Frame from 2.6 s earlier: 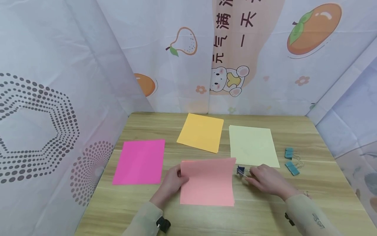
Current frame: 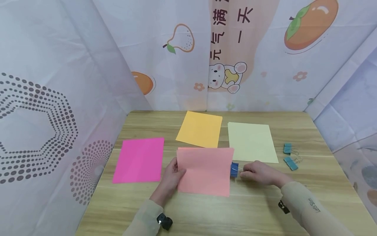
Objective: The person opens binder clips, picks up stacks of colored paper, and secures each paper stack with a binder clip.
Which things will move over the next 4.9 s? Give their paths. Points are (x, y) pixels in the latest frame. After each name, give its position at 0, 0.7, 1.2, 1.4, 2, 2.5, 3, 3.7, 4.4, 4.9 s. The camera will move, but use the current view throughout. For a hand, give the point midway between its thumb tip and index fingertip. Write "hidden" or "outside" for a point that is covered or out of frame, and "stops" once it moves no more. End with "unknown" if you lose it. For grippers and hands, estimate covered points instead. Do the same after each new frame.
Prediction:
blue binder clip: (234, 170) (231, 169) (230, 168) (230, 168) (228, 167) (226, 165) (224, 167) stops
left hand: (183, 164) (185, 166) (186, 168) (186, 168) (186, 168) (184, 169) (182, 170) (179, 172) stops
right hand: (243, 178) (240, 176) (240, 175) (239, 175) (235, 176) (232, 175) (231, 174) stops

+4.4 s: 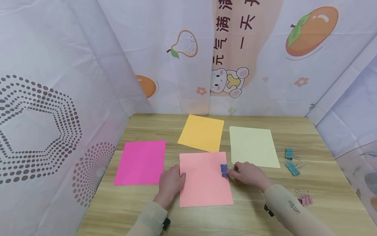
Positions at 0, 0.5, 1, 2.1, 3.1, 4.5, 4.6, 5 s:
left hand: (180, 177) (179, 175) (180, 177) (178, 174) (159, 165) (159, 169) stops
right hand: (231, 176) (231, 176) (232, 177) (237, 174) (253, 170) (270, 165) (272, 166) (278, 170)

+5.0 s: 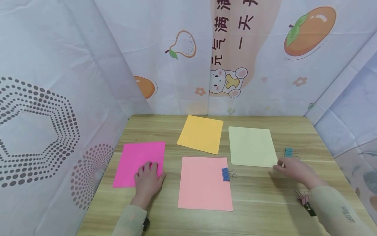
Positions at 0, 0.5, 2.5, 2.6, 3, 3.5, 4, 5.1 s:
pink binder clip: (305, 200) (305, 200) (306, 200) (305, 199) (296, 190) (285, 179) (283, 177) (280, 176)
right hand: (278, 169) (285, 174) (299, 199) (298, 198) (288, 189) (282, 184) (279, 180) (278, 180)

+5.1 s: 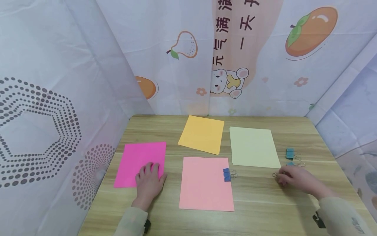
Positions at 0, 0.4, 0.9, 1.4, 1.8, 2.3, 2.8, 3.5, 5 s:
pink binder clip: (282, 176) (280, 176) (277, 176) (276, 175) (275, 175) (274, 174) (271, 174) (272, 177) (270, 178)
right hand: (279, 180) (278, 180) (277, 179) (276, 177) (275, 177) (273, 176) stops

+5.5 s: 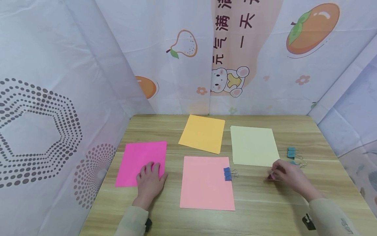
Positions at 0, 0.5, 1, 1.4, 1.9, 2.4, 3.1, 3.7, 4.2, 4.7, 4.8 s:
pink binder clip: (271, 177) (269, 178) (265, 176) stops
right hand: (275, 173) (276, 175) (275, 177) (274, 177) (273, 179) (272, 179) stops

